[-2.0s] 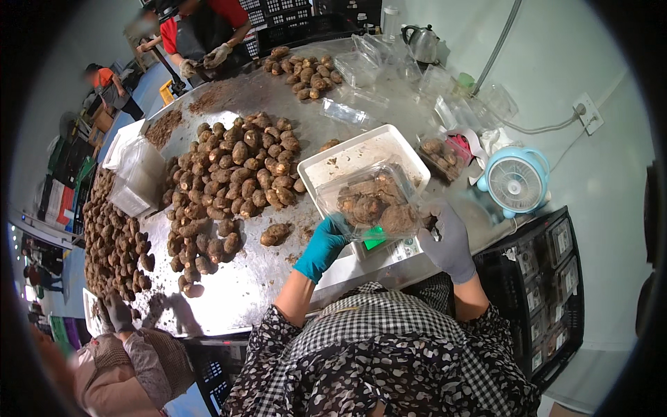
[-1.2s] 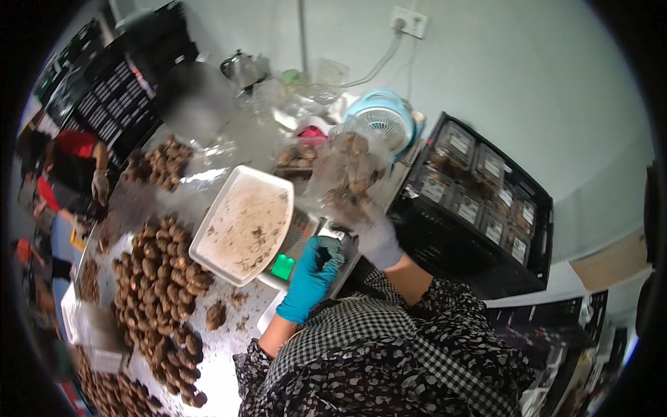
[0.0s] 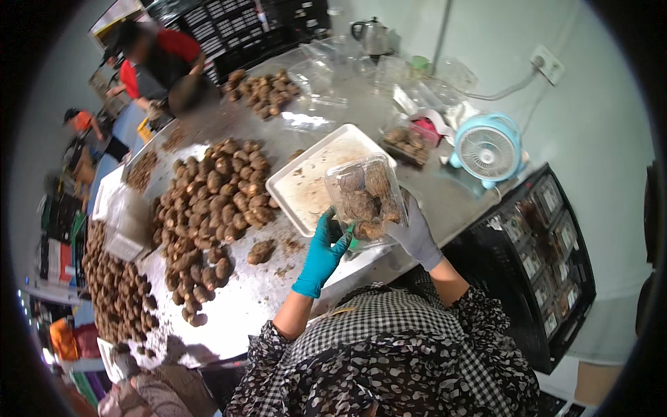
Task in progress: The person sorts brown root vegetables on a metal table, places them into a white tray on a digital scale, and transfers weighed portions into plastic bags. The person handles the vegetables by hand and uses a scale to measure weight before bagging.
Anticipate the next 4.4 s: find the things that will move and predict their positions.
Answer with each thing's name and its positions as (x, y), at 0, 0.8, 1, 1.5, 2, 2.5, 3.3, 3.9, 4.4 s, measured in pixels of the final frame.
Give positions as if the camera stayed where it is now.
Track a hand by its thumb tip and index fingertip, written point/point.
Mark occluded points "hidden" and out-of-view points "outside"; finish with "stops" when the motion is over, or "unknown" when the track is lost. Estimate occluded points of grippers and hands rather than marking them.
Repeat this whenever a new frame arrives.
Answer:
clear clamshell box filled with taro: (366, 200) (348, 199) (350, 199) (345, 190) stops
white strip of label backing paper: (349, 266) (349, 266) (349, 266) (349, 266) (379, 256) (396, 258) (402, 241) (390, 247) (388, 250)
printed sticker label: hidden hidden hidden hidden hidden (413, 238) (402, 231) (389, 234) (378, 235)
left hand: (349, 234)/(335, 207) (344, 178)/(305, 156) (346, 176)/(314, 157) (321, 253)/(306, 241) (370, 288)/(374, 275) (361, 285)/(361, 259) (395, 230)/(404, 224) (382, 226)/(389, 223) (370, 222)/(381, 215)
right hand: (385, 224)/(394, 191) (364, 213)/(371, 185) (368, 209)/(374, 183) (393, 172)/(399, 162) (416, 253)/(402, 264) (424, 230)/(421, 221) (410, 249)/(412, 238) (395, 245)/(398, 233) (387, 243)/(386, 229)

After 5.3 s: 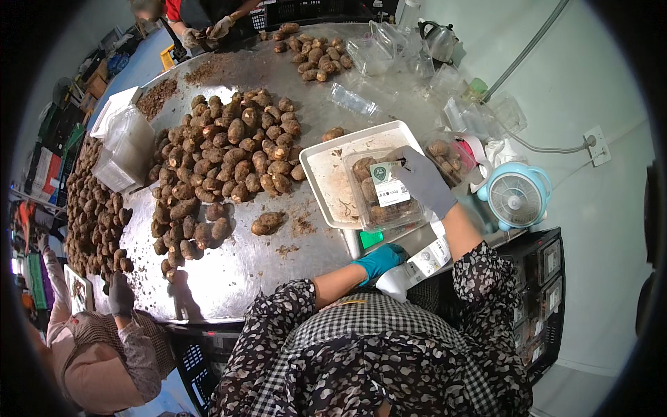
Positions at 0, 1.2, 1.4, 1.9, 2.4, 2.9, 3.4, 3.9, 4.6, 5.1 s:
clear clamshell box filled with taro: (382, 189) (382, 189) (382, 189) (380, 190) (509, 250) (538, 337) hidden hidden hidden hidden
white strip of label backing paper: (415, 270) (342, 251) (352, 250) stops
printed sticker label: (389, 182) (377, 183) (378, 184) (373, 179) (512, 258) (543, 335) hidden hidden hidden hidden
clear hinged plastic clamshell box: (362, 98) (362, 98) (362, 98) (362, 98) (362, 98) (362, 98) (362, 98) (362, 98) (347, 81) (328, 174)
left hand: (404, 260)/(408, 255) (316, 278)/(322, 272) (252, 242)/(248, 242) (343, 187)/(338, 175) (451, 262)/(463, 234) (326, 180)/(334, 171) (312, 195)/(320, 188) (272, 215)/(278, 204) (255, 216)/(261, 207) (308, 186)/(289, 163)
right hand: (395, 171)/(392, 161) (377, 165)/(401, 130) (374, 171)/(393, 132) (403, 185)/(411, 175) (516, 282)/(512, 257) (538, 348)/(539, 349) (534, 328)/(533, 331) (489, 153)/(488, 144) (363, 91)/(363, 92) (380, 189)/(369, 156)

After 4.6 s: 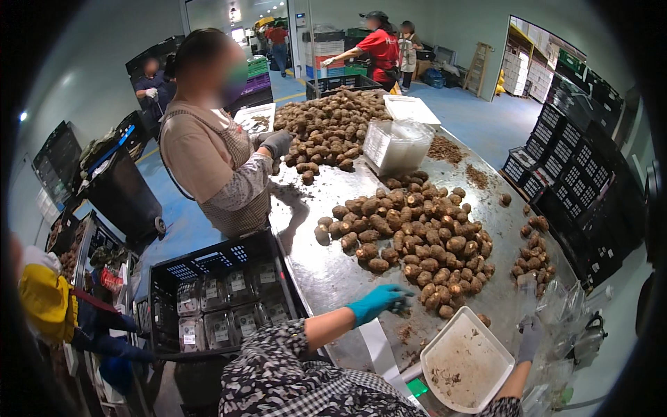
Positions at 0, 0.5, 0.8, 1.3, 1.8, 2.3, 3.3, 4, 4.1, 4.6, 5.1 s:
clear hinged plastic clamshell box: (527, 302) (462, 333) (458, 366) (472, 367) (473, 376) (469, 380) (471, 364) (474, 353) stops
plump brown taro root: hidden hidden hidden hidden hidden (396, 269) (454, 353) (466, 363) (466, 368) (479, 372) (475, 374)
left hand: (406, 292)/(412, 293) (446, 323)/(455, 300) (450, 353)/(472, 330) (464, 351)/(475, 326) (367, 265)/(372, 243) (383, 263)/(399, 270) (440, 361)/(467, 340) (452, 361)/(478, 350) (453, 367)/(478, 356) (459, 367)/(488, 360) (457, 368)/(486, 363)
right hand: (525, 319)/(524, 319) (468, 374)/(487, 354) (477, 380)/(491, 363) (490, 401)/(503, 383) (488, 396)/(500, 378) (489, 396)/(497, 380) (490, 377)/(499, 361) (473, 371)/(477, 371) (474, 377)/(480, 371) (485, 382)/(487, 378) (484, 381)/(484, 383)

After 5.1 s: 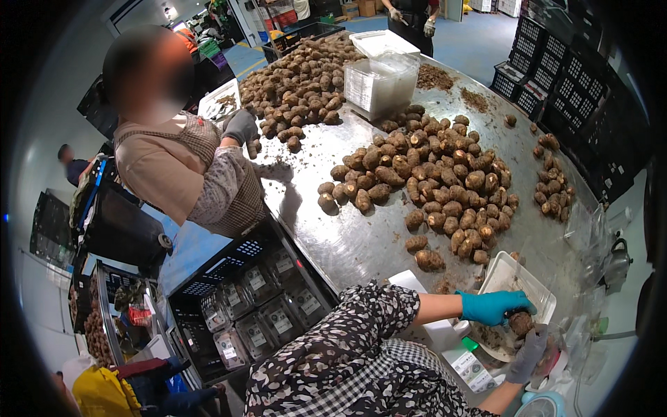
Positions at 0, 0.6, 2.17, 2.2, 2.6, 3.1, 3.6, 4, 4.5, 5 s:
plump brown taro root: (521, 322) (524, 317) (509, 324) (509, 323) (509, 325) stops
small oval taro root: (416, 243) (416, 243) (460, 267) (466, 271) (515, 323) (519, 316) (521, 305) stops
long brown taro root: (429, 261) (429, 261) (429, 261) (429, 261) (429, 261) (429, 261) (440, 269) (478, 295) (473, 302) (478, 302)
left hand: (504, 321)/(532, 312) (508, 318)/(533, 304) (448, 260)/(464, 265) (455, 264)/(470, 269) (497, 328)/(512, 311) (482, 310)/(491, 305) (434, 275)/(435, 256) (470, 307)/(482, 279) (462, 313)/(474, 286) (469, 310)/(479, 285)
right hand: (531, 328)/(531, 328) (527, 328)/(532, 322) (505, 332)/(509, 328) (505, 331)/(510, 327) (519, 327)/(518, 315) (520, 321)/(524, 312) (525, 319)/(535, 309) (480, 312)/(494, 293) (477, 311)/(490, 296) (517, 313)/(515, 321)

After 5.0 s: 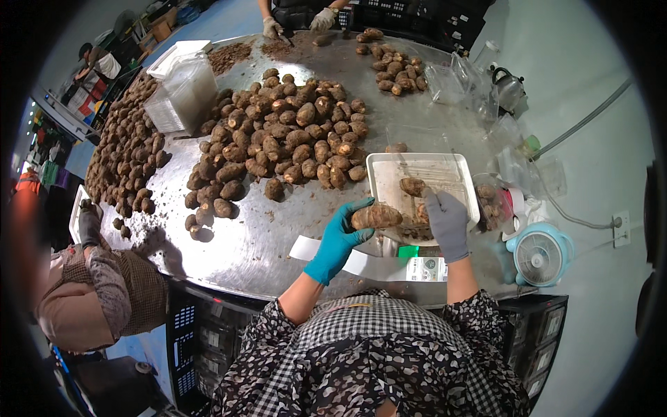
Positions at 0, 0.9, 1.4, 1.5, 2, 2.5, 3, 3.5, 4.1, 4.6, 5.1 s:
long brown taro root: (376, 217) (406, 193) (414, 193) stops
round brown taro root: (274, 189) (288, 190) (342, 222) (351, 226) (468, 192) (453, 192) (436, 193) stops
brown taro root with cut tip: hidden hidden (289, 174) (289, 174) (314, 186) (339, 197) (365, 212) (374, 213) (444, 184) (445, 189) (445, 189)
small brown taro root: hidden hidden hidden hidden hidden hidden (308, 175) (308, 175) (308, 175) (311, 183) (314, 190)
small brown taro root: hidden hidden hidden hidden hidden hidden (288, 176) (288, 176) (288, 176) (306, 199) (327, 224)
left hand: (373, 230)/(366, 201) (288, 195)/(290, 182) (349, 241)/(341, 201) (353, 239)/(350, 200) (307, 181)/(298, 168) (330, 189)/(341, 184) (362, 229)/(354, 180) (360, 224)/(356, 193) (357, 214)/(361, 204) (303, 182)/(291, 158) (319, 191)/(319, 187)
right hand: (427, 197)/(432, 203) (402, 201)/(399, 193) (340, 234)/(350, 204) (348, 230)/(357, 207) (468, 194)/(477, 178) (449, 197)/(451, 183) (370, 232)/(374, 193) (381, 224)/(370, 208) (439, 196)/(447, 177) (480, 198)/(480, 188) (438, 203)/(438, 190)

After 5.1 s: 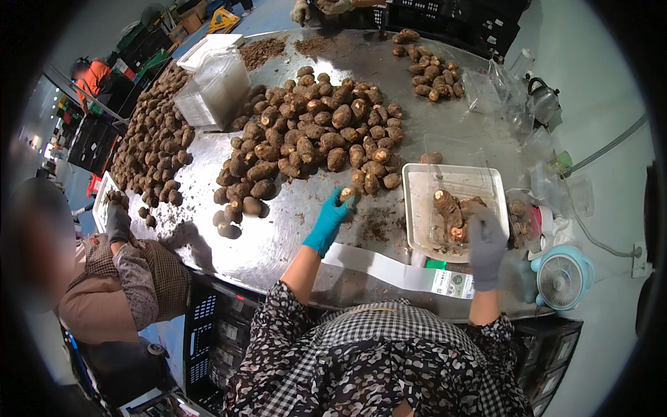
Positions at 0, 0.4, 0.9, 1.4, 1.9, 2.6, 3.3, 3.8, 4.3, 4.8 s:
small brown taro root: (348, 195) (390, 232) (454, 227) (443, 230) (443, 230) (443, 230) (443, 230) (443, 230) (443, 230) hidden
small brown taro root: (361, 232) (377, 255) (379, 227) (397, 236) (401, 271) (400, 262) (432, 242) (430, 270) hidden hidden
oval brown taro root: hidden (360, 181) (360, 181) (360, 181) (360, 181) (360, 181) (357, 182) (433, 234) (487, 227) (487, 227)
left hand: (353, 197)/(353, 192) (373, 215)/(399, 234) (377, 223)/(384, 205) (388, 231)/(400, 219) (397, 243)/(407, 246) (396, 231)/(396, 248) (364, 195)/(355, 166) (423, 265)/(431, 214) (394, 230)/(399, 218) (431, 256)/(433, 224)
right hand: (471, 219)/(472, 206) (387, 248)/(393, 214) (458, 233)/(465, 213) (473, 240)/(473, 229) (392, 282)/(405, 255) (391, 272)/(405, 246) (440, 248)/(429, 230) (428, 244)/(429, 252) (501, 230)/(501, 236) (446, 232)/(444, 209)

